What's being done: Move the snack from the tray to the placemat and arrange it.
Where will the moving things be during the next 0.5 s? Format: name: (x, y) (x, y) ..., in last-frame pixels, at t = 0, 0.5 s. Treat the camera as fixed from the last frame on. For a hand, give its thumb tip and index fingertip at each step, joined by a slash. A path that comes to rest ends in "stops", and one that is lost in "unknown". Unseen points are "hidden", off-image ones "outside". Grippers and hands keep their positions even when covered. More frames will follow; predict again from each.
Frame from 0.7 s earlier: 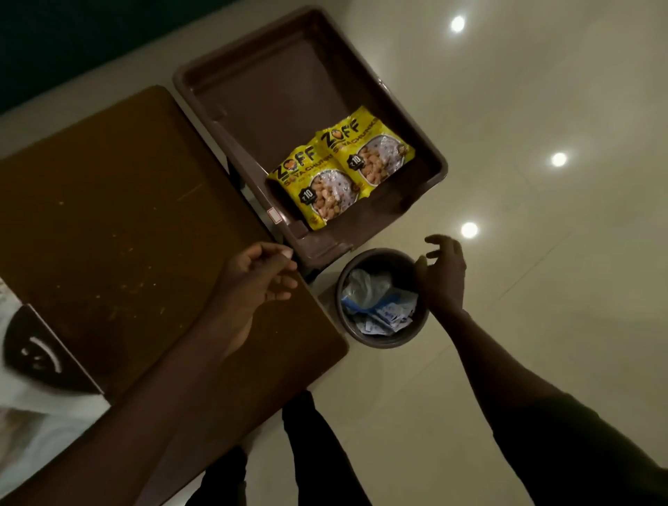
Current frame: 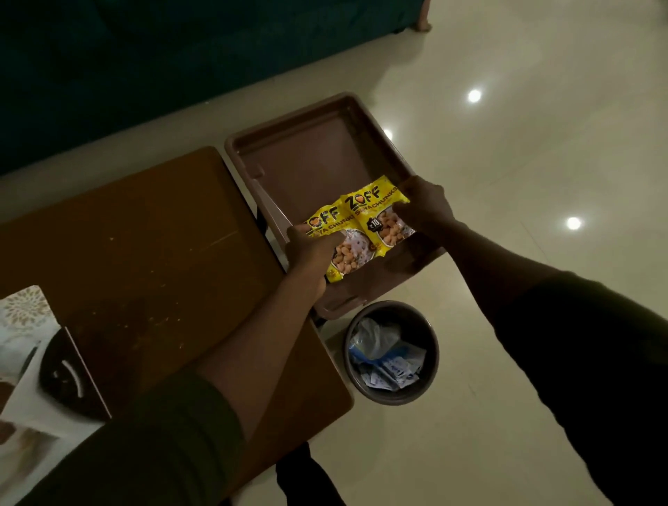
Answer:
right hand: (397, 204)/(401, 187) (377, 218)/(391, 210)

